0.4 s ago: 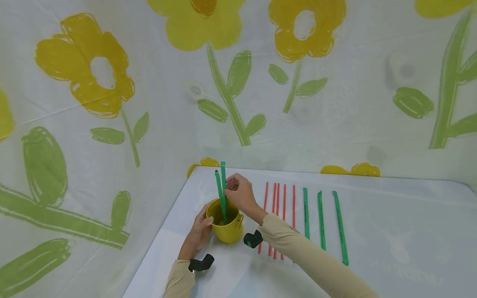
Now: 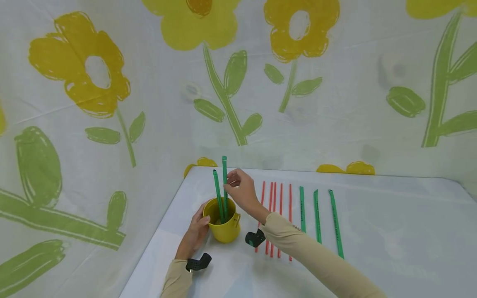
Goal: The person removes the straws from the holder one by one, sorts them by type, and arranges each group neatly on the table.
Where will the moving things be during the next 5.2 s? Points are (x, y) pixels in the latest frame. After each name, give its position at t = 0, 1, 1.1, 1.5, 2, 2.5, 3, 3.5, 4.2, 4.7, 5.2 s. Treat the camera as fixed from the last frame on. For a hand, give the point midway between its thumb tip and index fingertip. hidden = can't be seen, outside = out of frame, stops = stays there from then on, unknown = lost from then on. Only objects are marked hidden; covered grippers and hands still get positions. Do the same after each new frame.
green wrapped straw: (225, 190) (236, 179) (238, 177) (249, 174) (268, 176) (283, 181) (291, 186) (302, 192) (321, 207) (334, 217) (345, 225)
right hand: (224, 182) (237, 167) (240, 165) (253, 162) (272, 162) (287, 167) (295, 170) (306, 175) (328, 189) (339, 195) (345, 205)

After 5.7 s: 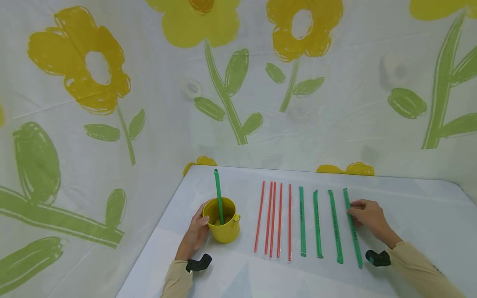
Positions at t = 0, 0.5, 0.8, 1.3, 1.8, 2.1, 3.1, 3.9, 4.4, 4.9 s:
right hand: (350, 209) (354, 211) (352, 207) (334, 198) (311, 195) (292, 192) (244, 187) (216, 190) (216, 191) (218, 185)

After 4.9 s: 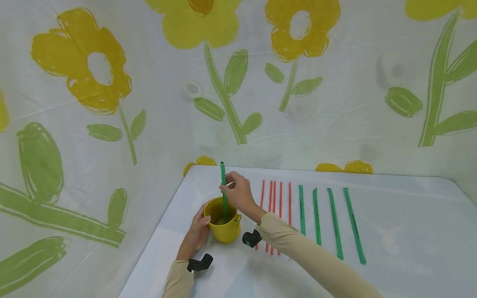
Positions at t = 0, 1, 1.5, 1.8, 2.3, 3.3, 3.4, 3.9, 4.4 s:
green wrapped straw: (224, 192) (250, 176) (271, 178) (284, 183) (310, 191) (359, 215) (361, 216) (368, 225) (373, 229)
right hand: (219, 184) (250, 157) (270, 159) (283, 163) (309, 170) (354, 193) (357, 195) (365, 205) (368, 210)

